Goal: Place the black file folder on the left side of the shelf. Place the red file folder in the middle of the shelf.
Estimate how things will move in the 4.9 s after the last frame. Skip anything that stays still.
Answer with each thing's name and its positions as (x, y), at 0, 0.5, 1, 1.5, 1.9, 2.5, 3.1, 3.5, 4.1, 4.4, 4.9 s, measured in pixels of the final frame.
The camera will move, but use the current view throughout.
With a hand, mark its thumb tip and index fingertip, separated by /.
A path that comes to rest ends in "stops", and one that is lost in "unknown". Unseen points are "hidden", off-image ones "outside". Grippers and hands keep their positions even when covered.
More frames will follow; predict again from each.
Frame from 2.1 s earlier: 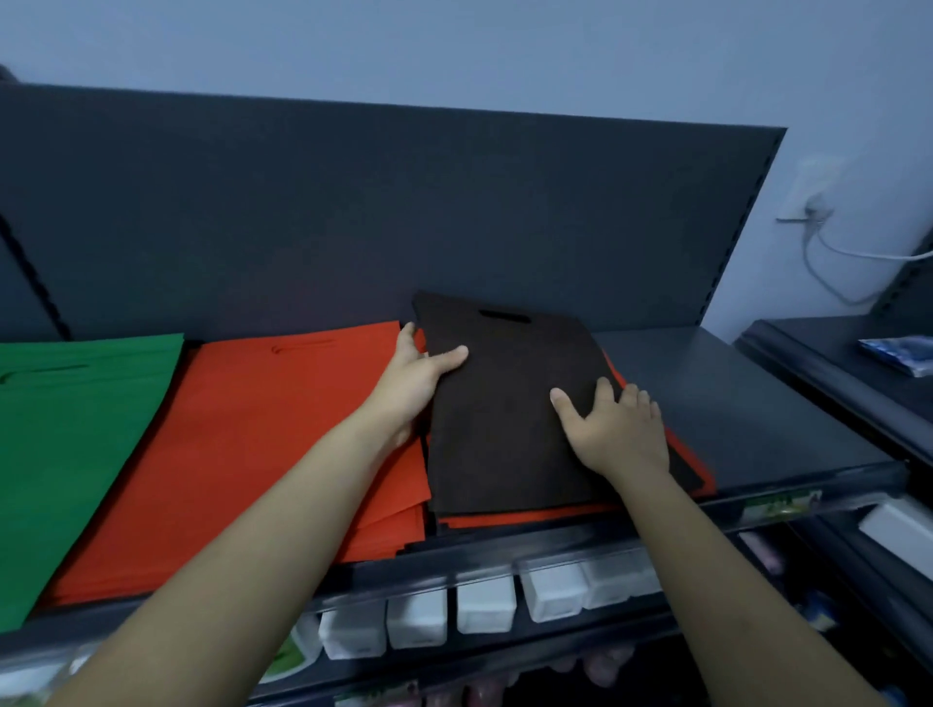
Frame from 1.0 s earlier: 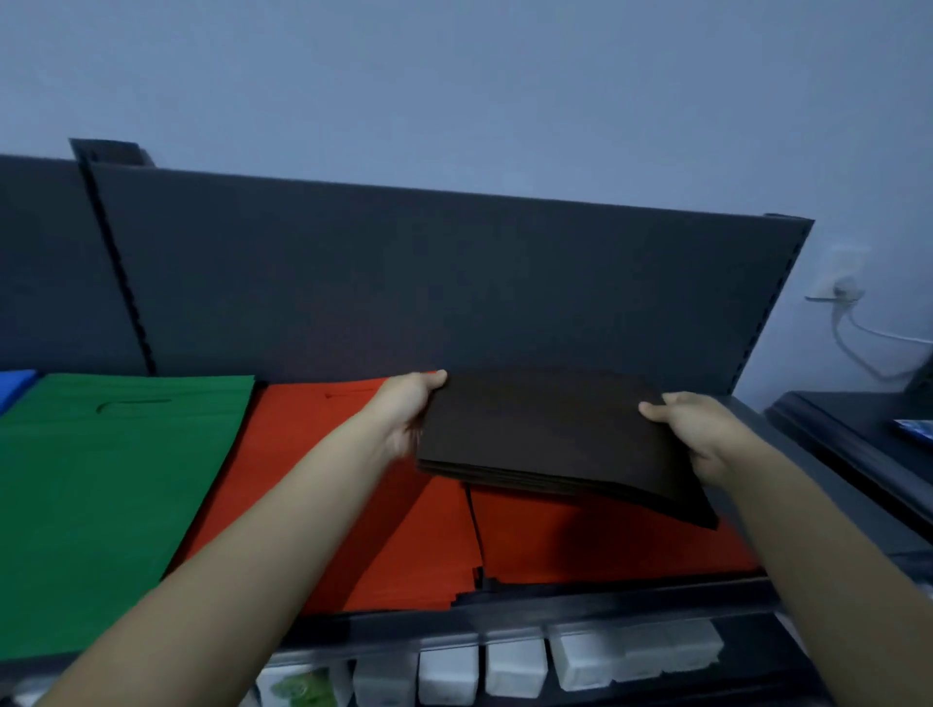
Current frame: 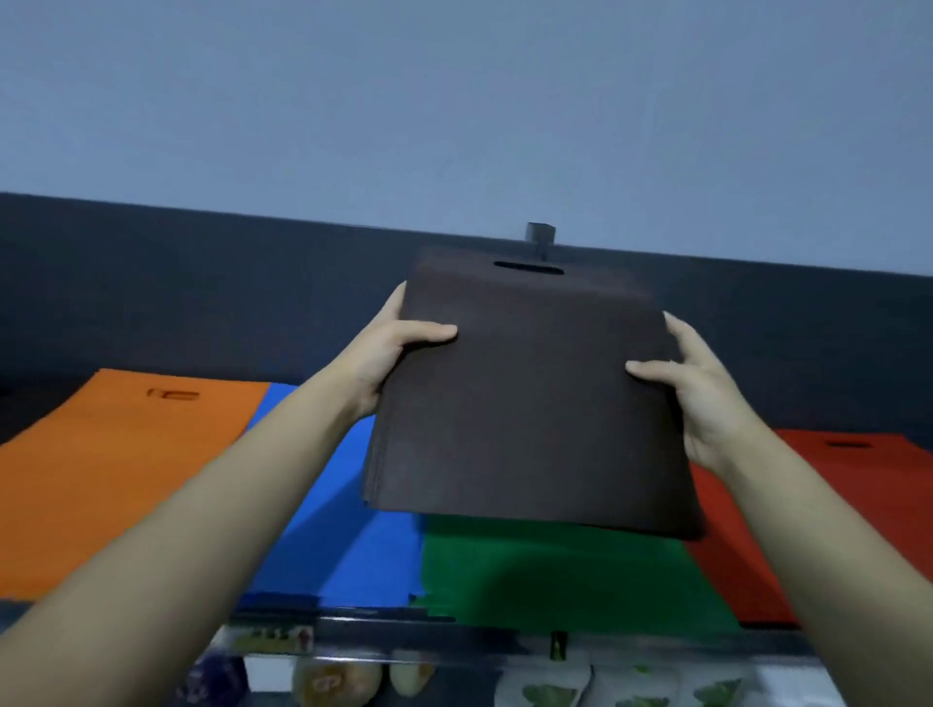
black file folder stack: (536, 396) (159, 406) outside outside outside outside hidden hidden hidden hidden hidden
red file folder stack: outside outside outside outside outside outside outside outside outside (902, 526) (912, 532)
left hand: (453, 336)/(452, 285) (169, 322)/(166, 275) outside outside outside (207, 429)/(216, 366) (662, 481)/(637, 403) (838, 481)/(789, 426) (880, 477)/(801, 437) (867, 452)/(814, 396) (895, 464)/(901, 404)
right hand: (625, 368)/(637, 309) (322, 339)/(357, 295) (141, 361)/(206, 331) outside/(68, 375) outside/(9, 412) (261, 456)/(324, 419) (730, 535)/(792, 516) (907, 532)/outside outside (932, 502)/outside (918, 508)/outside

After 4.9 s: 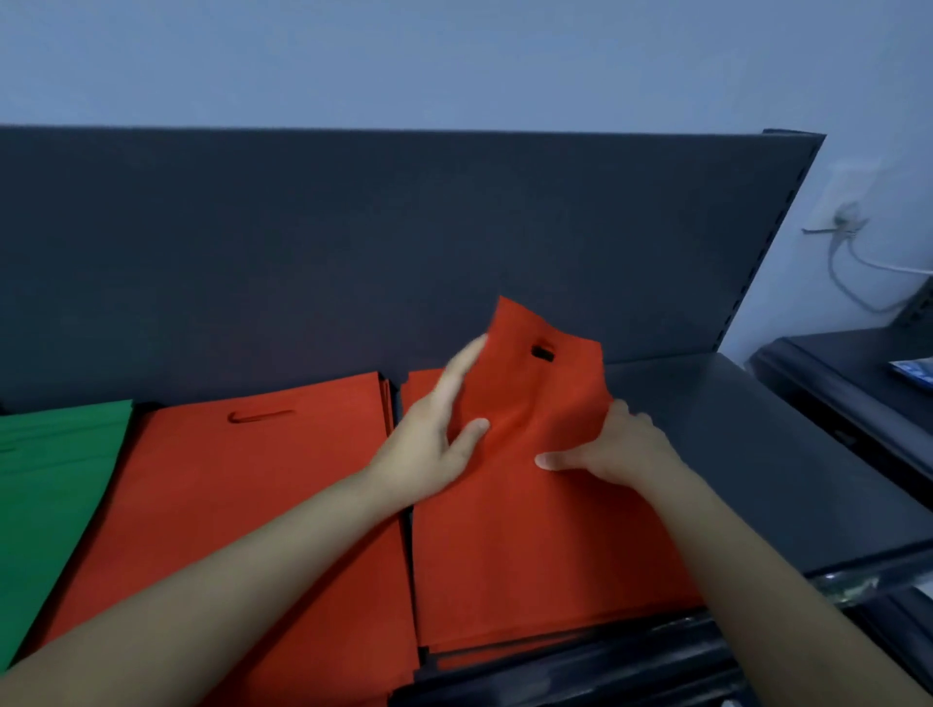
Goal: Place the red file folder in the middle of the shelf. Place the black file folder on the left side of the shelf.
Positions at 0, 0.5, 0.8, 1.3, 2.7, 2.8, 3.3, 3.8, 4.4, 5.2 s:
red file folder stack: (539, 488) (554, 498) (548, 474) (524, 480) (529, 490) (535, 484) (533, 508) (562, 516) (357, 437) (196, 594)
thin black file folder stack: hidden (596, 406) hidden hidden hidden hidden (473, 631) stops
left hand: (485, 420)/(484, 336) (493, 466)/(557, 408) (481, 421)/(477, 349) (459, 447)/(402, 363) (459, 428)/(406, 367) (456, 425)/(404, 365) (467, 466)/(481, 346) (456, 471)/(527, 443) (280, 357)/(276, 344) (235, 506)/(223, 401)
right hand: (531, 464)/(611, 406) (541, 457)/(634, 400) (554, 429)/(617, 414) (572, 457)/(616, 421) (527, 465)/(558, 415) (528, 463)/(557, 415) (527, 463)/(557, 422) (552, 425)/(586, 414) (503, 360)/(496, 361) (431, 465)/(480, 431)

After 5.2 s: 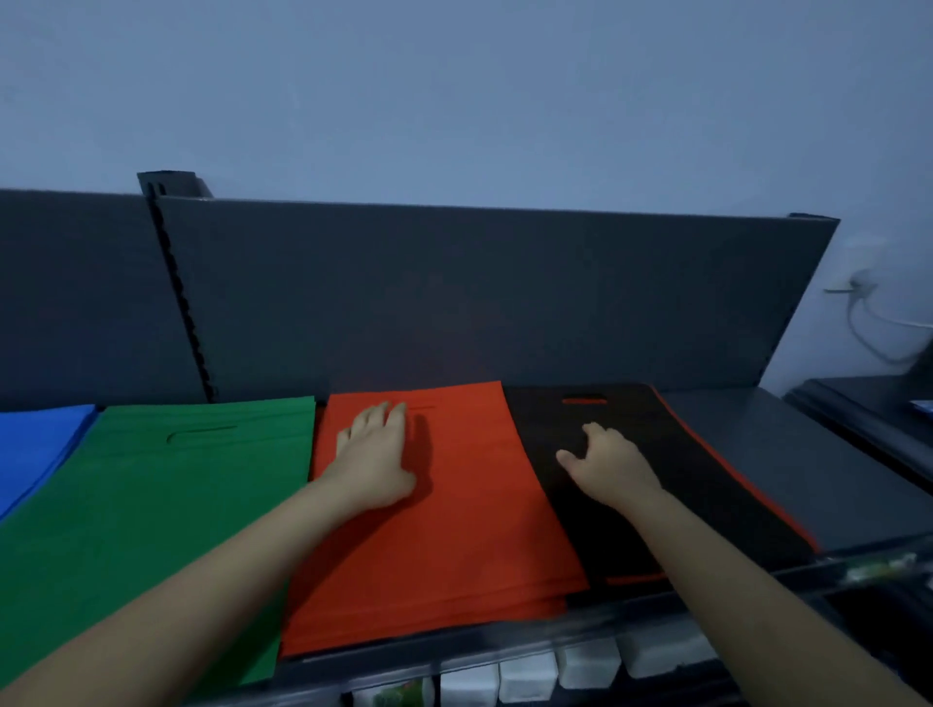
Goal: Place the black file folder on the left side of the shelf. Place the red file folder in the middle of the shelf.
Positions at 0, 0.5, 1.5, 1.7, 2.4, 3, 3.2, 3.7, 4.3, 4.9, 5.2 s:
thin black file folder stack: (649, 478) (649, 478) (690, 500) (689, 498) (699, 475) (592, 466) (522, 471) (85, 553) outside outside outside
left hand: (412, 473)/(398, 396) (620, 488)/(581, 448) (594, 466)/(536, 420) (588, 443)/(531, 413) (568, 434)/(567, 427) (455, 448)/(467, 385) (402, 438)/(402, 390) (63, 517)/(91, 420) outside outside outside
right hand: (557, 450)/(586, 430) (656, 487)/(692, 465) (676, 474)/(698, 462) (683, 487)/(699, 467) (712, 464)/(695, 455) (638, 420)/(630, 393) (585, 411)/(586, 390) (303, 463)/(318, 432) outside outside outside

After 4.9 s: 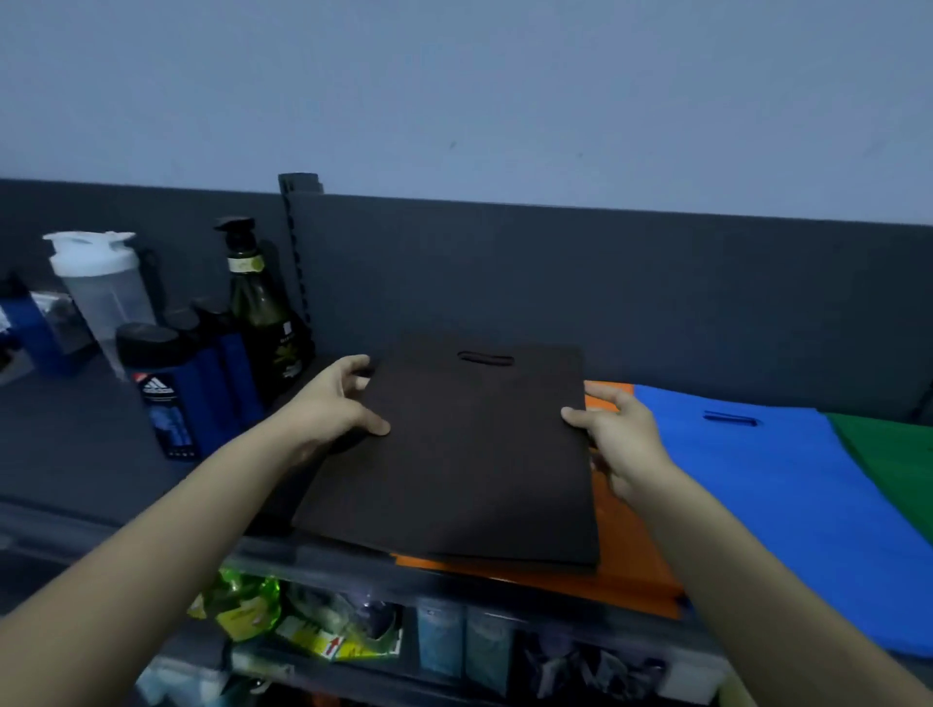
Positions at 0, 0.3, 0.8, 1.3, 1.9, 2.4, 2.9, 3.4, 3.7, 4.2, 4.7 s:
thin black file folder stack: (466, 455) (365, 444) (359, 442) (359, 442) hidden hidden hidden hidden hidden hidden hidden
left hand: (387, 433)/(373, 364) (298, 412)/(298, 348) (354, 421)/(341, 383) (692, 499)/(657, 380) outside outside outside outside outside outside outside
right hand: (564, 413)/(575, 387) (442, 417)/(465, 387) (435, 429)/(455, 398) (784, 484)/(838, 400) outside outside outside outside outside outside outside

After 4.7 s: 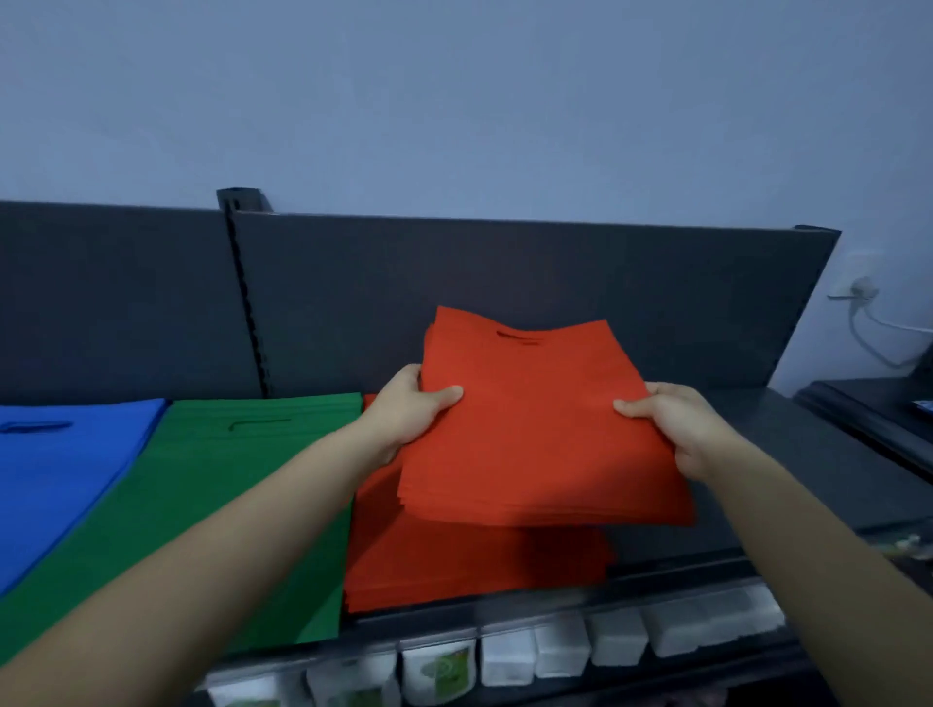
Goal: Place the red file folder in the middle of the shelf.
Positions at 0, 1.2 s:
red file folder stack: (536, 426) (471, 482)
left hand: (462, 390)/(448, 380) (454, 483)/(403, 448)
right hand: (610, 409)/(606, 397) (510, 470)/(561, 438)

